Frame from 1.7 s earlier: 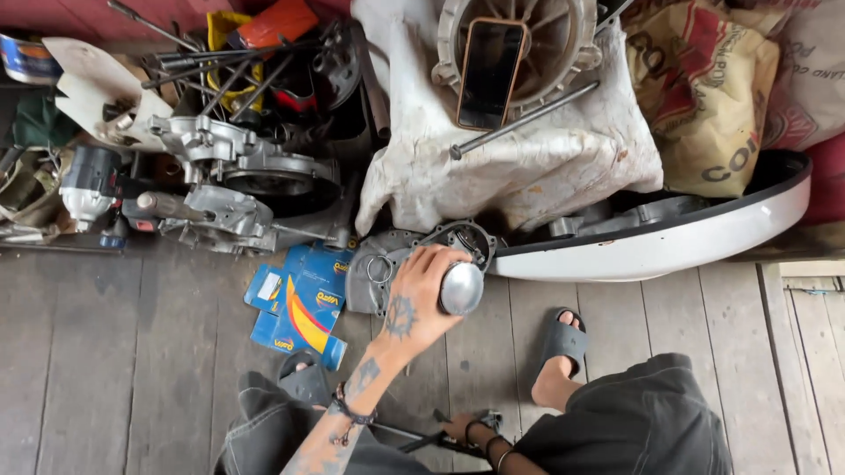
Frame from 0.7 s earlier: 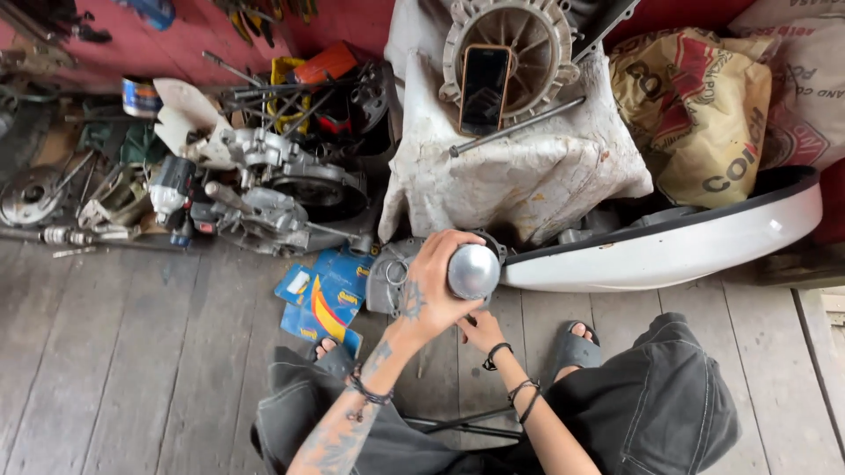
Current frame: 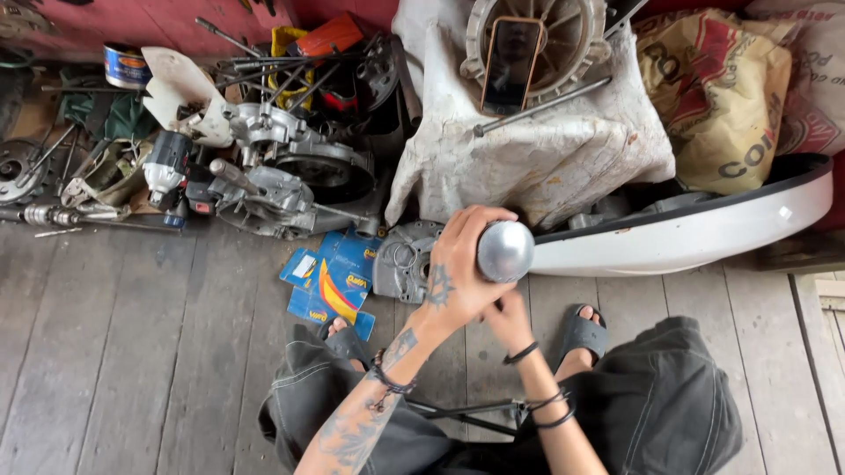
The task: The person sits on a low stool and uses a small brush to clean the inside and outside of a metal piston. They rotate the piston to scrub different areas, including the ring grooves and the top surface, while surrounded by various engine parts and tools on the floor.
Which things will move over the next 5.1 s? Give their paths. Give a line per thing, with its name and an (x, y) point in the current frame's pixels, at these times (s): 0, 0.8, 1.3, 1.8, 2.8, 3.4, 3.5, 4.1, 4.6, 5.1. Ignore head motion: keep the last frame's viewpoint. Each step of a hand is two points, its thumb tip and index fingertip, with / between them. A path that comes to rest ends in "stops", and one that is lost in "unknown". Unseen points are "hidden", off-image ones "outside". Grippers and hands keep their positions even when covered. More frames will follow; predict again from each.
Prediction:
silver metal piston: (504, 251) (475, 241) (489, 254) (459, 208) (485, 321) (528, 303) (517, 278) (472, 225) (462, 216) (451, 212)
small black brush: hidden hidden hidden hidden hidden (624, 314) (602, 290) (555, 232) (524, 236) (536, 227)
left hand: (505, 269)/(513, 221) (461, 208)/(497, 220) (481, 224)/(513, 233) (451, 180)/(479, 199) (480, 288)/(514, 309) (568, 293)/(529, 247) (556, 264)/(528, 226) (466, 192)/(498, 193) (441, 189)/(480, 183) (428, 185)/(468, 178)
right hand: (483, 297)/(480, 300) (403, 424)/(418, 432) (401, 423)/(431, 442) unknown

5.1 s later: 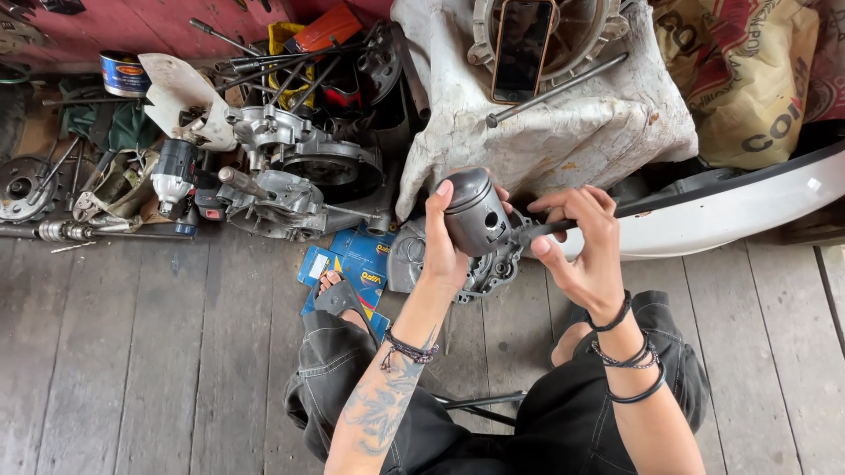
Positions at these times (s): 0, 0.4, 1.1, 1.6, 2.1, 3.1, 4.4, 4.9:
silver metal piston: (474, 211) (471, 214) (471, 218) (472, 218) (470, 216) (468, 217) (500, 231) (496, 227)
small black brush: (568, 224) (547, 238) (542, 245) (556, 231) (548, 239) (556, 230) (581, 224) (578, 226)
left hand: (449, 185)/(489, 174) (451, 187)/(483, 179) (447, 193)/(484, 179) (449, 193)/(491, 186) (448, 191)/(493, 194) (443, 192)/(483, 183) (510, 200)/(495, 214) (522, 200)/(504, 206)
right hand: (526, 238)/(535, 211) (483, 274)/(515, 223) (486, 282)/(518, 232) (498, 268)/(532, 219) (488, 281)/(519, 231) (498, 259)/(532, 222) (528, 222)/(548, 216) (523, 228)/(543, 221)

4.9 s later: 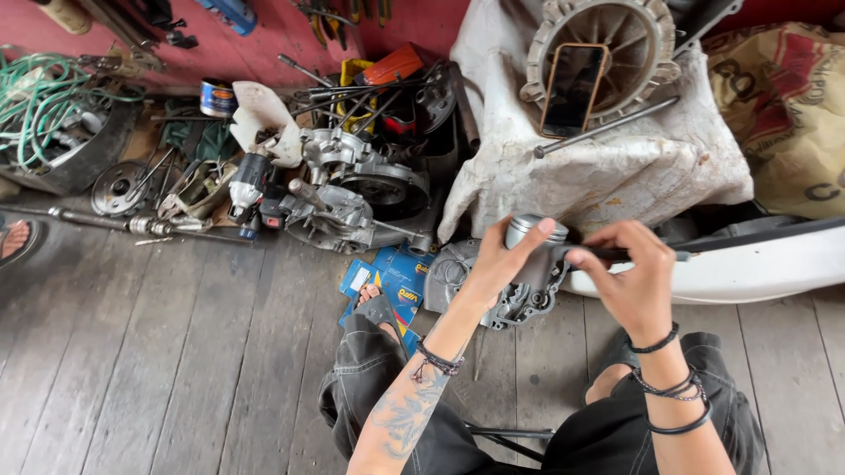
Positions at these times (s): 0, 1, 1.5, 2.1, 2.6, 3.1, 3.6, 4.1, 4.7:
silver metal piston: (536, 249) (528, 245) (517, 239) (516, 242) (519, 244) (517, 243) (521, 246) (525, 250) (530, 252)
small black brush: (618, 255) (588, 262) (573, 270) (572, 271) (571, 270) (574, 266) (590, 261) (601, 256) (593, 263)
left hand: (563, 224)/(546, 231) (555, 227)/(540, 216) (546, 225)/(529, 210) (546, 230)/(527, 213) (549, 235)/(531, 215) (545, 233)/(528, 212) (549, 236)/(531, 216) (545, 229)/(537, 217) (536, 232)/(537, 219)
right hand: (562, 252)/(583, 248) (546, 273)/(566, 258) (537, 279)/(554, 264) (531, 284)/(551, 267) (531, 286)/(548, 271) (535, 280)/(552, 265) (545, 274)/(561, 260) (551, 265)/(570, 256) (546, 273)/(570, 261)

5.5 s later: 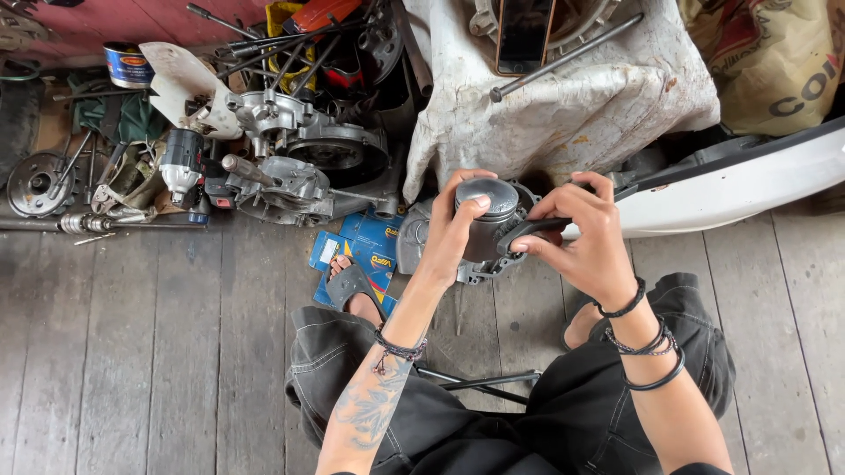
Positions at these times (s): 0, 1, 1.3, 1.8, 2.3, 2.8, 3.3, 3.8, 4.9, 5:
silver metal piston: (485, 215) (485, 215) (496, 210) (492, 214) (489, 217) (494, 222) (494, 226) (493, 222) (508, 211) (506, 210)
small black brush: (561, 220) (581, 209) (559, 224) (589, 201) (576, 213) (581, 215) (587, 212) (576, 224) (585, 218) (599, 209)
left hand: (486, 198)/(495, 175) (493, 198)/(499, 172) (507, 196)/(504, 167) (493, 178)/(506, 166) (486, 180)/(506, 175) (491, 188)/(522, 181) (493, 197)/(522, 189) (500, 202)/(516, 184) (492, 193)/(510, 153) (491, 194)/(512, 156)
right hand: (510, 241)/(534, 217) (519, 229)/(547, 212) (505, 243)/(535, 222) (529, 211)/(552, 200) (520, 225)/(538, 211) (526, 234)/(544, 213) (535, 233)/(555, 210) (522, 248)/(545, 219) (530, 239)/(561, 210) (537, 233)/(567, 205)

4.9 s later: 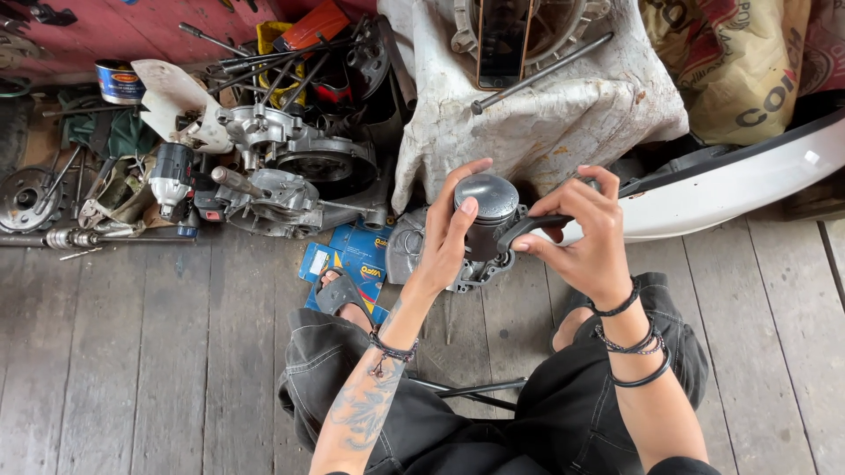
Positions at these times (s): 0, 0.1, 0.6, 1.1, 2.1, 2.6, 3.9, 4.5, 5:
small black brush: (557, 219) (570, 210) (574, 213) (562, 226) (567, 219) (577, 215) (564, 208) (541, 223) (548, 200)
left hand: (468, 197)/(485, 160) (467, 198)/(487, 162) (466, 200)/(493, 170) (470, 203)/(505, 180) (485, 209)/(495, 173) (488, 217)/(491, 161) (497, 232)/(476, 157) (499, 231)/(476, 159) (499, 236)/(484, 166)
right hand: (506, 240)/(535, 212) (513, 235)/(540, 207) (516, 240)/(544, 212) (509, 255)/(534, 223) (509, 245)/(539, 216) (522, 238)/(552, 211) (501, 216)/(533, 210) (520, 211)/(528, 221) (532, 196)/(544, 212)

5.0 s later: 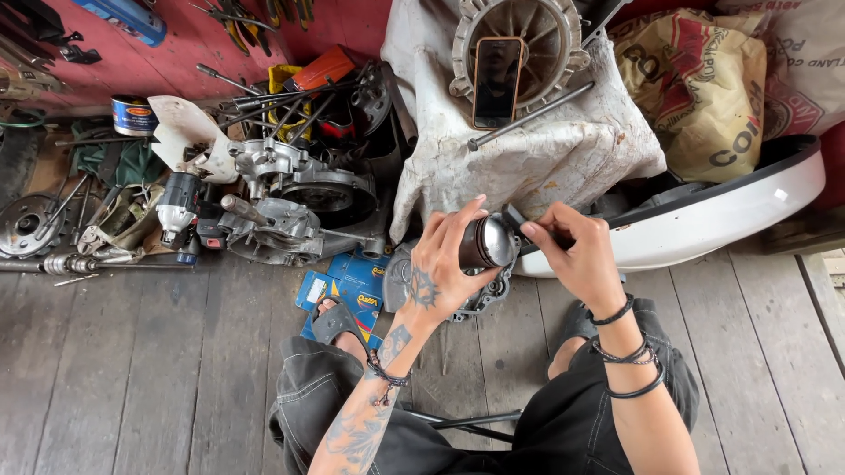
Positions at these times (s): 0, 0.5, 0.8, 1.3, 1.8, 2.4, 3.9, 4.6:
silver metal piston: (485, 243) (484, 239) (488, 239) (486, 237) (485, 237) (483, 234) (498, 245) (509, 257)
small black brush: (541, 231) (544, 255) (541, 233) (535, 253) (543, 228) (537, 248) (541, 249) (559, 220)
left hand: (496, 264)/(483, 198) (492, 261)/(486, 202) (495, 262)/(492, 206) (492, 259)/(488, 210) (494, 258)/(487, 209) (493, 255)/(482, 207) (494, 262)/(500, 203) (524, 281)/(503, 204)
right hand: (526, 227)/(538, 242) (516, 245)/(531, 255) (526, 235)/(537, 247) (516, 250)/(528, 258) (530, 229)/(539, 240) (524, 247)/(536, 255) (524, 249)/(533, 254) (547, 215)/(558, 226)

